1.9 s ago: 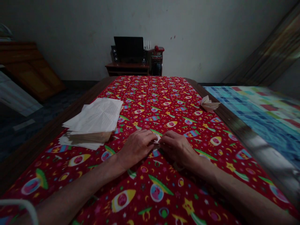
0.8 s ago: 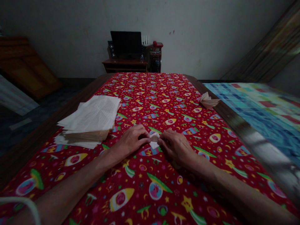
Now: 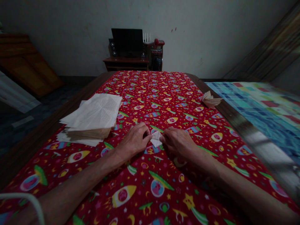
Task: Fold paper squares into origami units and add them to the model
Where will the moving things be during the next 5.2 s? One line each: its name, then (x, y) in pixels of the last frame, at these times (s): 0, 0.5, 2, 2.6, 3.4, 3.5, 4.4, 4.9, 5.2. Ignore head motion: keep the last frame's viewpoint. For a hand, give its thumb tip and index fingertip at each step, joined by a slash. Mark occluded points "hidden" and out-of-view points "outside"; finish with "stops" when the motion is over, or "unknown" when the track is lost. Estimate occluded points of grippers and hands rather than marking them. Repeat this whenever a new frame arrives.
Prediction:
small folded paper origami unit: (156, 139) (156, 138) (160, 139) (159, 134) (158, 134) (159, 134) (164, 135) (160, 135) (160, 135)
left hand: (151, 135)/(148, 138) (152, 134)/(151, 132) (161, 133)/(162, 133) (154, 125)/(153, 127) (143, 129)/(143, 132) (143, 130)/(144, 131) (150, 146)/(165, 139) (142, 147)/(157, 139) (136, 147)/(151, 140)
right hand: (162, 138)/(166, 141) (163, 138)/(166, 140) (165, 136)/(163, 139) (170, 129)/(169, 132) (173, 129)/(175, 134) (173, 130)/(175, 134) (170, 138)/(164, 136) (170, 156)/(164, 138) (175, 153)/(169, 138)

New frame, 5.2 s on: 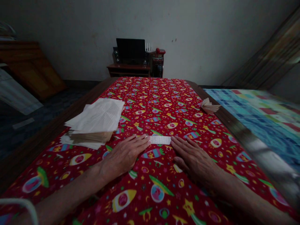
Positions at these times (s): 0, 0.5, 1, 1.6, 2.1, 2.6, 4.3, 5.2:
small folded paper origami unit: (160, 140) (159, 137) (160, 141) (160, 141) (194, 114) hidden hidden (194, 106)
left hand: (137, 151)/(152, 144) (148, 134)/(149, 128) (149, 138)/(154, 137) (150, 139)/(154, 134) (146, 138)/(151, 122) (145, 141)/(157, 132) (148, 143)/(159, 141) (148, 143)/(158, 141)
right hand: (175, 159)/(169, 143) (173, 142)/(174, 146) (174, 145)/(169, 143) (174, 145)/(171, 144) (205, 119)/(203, 118) unknown

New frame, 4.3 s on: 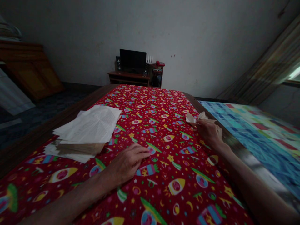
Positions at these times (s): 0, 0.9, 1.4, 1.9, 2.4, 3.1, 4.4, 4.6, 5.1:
creased white paper square: (93, 124) (93, 124) (93, 124) (95, 123) (94, 124) (151, 151) (157, 149) (156, 147) (153, 148)
left hand: (142, 157)/(154, 155) (142, 157)/(153, 155) (122, 145)/(133, 138) (108, 139)/(108, 129) (93, 135)/(100, 130) (151, 172)/(151, 176) (139, 153)/(135, 160) (140, 151)/(134, 159) (141, 149)/(132, 159)

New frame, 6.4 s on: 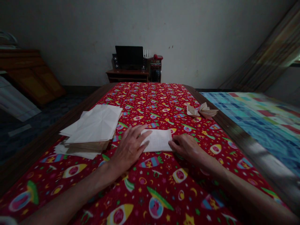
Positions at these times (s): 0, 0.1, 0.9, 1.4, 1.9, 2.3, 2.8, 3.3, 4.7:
left hand: (145, 143)/(150, 134) (146, 146)/(157, 142) (147, 155)/(161, 149) (149, 155)/(163, 150) (144, 157)/(158, 153) (135, 159)/(148, 154) (150, 151)/(158, 145) (161, 157)/(165, 146) (143, 134)/(140, 138)
right hand: (171, 142)/(175, 149) (171, 142)/(175, 149) (171, 142)/(176, 149) (169, 159)/(158, 153) (180, 166)/(165, 153) (184, 165)/(170, 153) (179, 162)/(169, 154) (161, 156)/(159, 139) (167, 150)/(164, 136)

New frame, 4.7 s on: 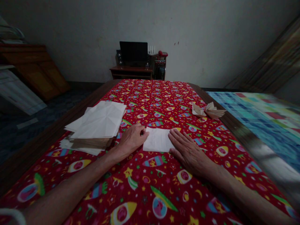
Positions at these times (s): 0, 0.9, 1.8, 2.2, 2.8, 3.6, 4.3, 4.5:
left hand: (147, 132)/(144, 136) (146, 132)/(143, 135) (145, 132)/(143, 135) (145, 132)/(143, 134) (148, 140)/(154, 139) (148, 165)/(153, 151) (140, 163)/(149, 152) (138, 158)/(145, 151)
right hand: (171, 149)/(168, 135) (171, 149)/(167, 136) (169, 155)/(160, 142) (167, 160)/(158, 147) (166, 160)/(157, 147) (166, 160)/(158, 147) (183, 163)/(173, 150) (180, 159)/(173, 153)

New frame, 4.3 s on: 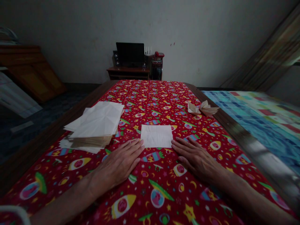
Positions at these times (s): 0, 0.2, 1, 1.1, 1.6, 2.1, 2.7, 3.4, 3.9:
creased white paper square: (157, 136) (156, 136) (157, 137) (159, 135) (161, 145) (162, 147) (163, 141) stops
left hand: (138, 159)/(146, 149) (137, 154)/(143, 148) (142, 139)/(151, 133) (140, 142)/(152, 133) (149, 147)/(155, 147) (151, 154)/(155, 154) (152, 142)/(153, 143) (154, 140)/(157, 137) (157, 151)/(170, 146)
right hand: (179, 158)/(170, 146) (176, 154)/(169, 149) (164, 145)/(159, 145) (169, 143)/(163, 140) (172, 147)/(167, 144) (177, 155)/(170, 155) (174, 148)/(178, 156) (173, 146)/(178, 154) (174, 146)/(177, 154)

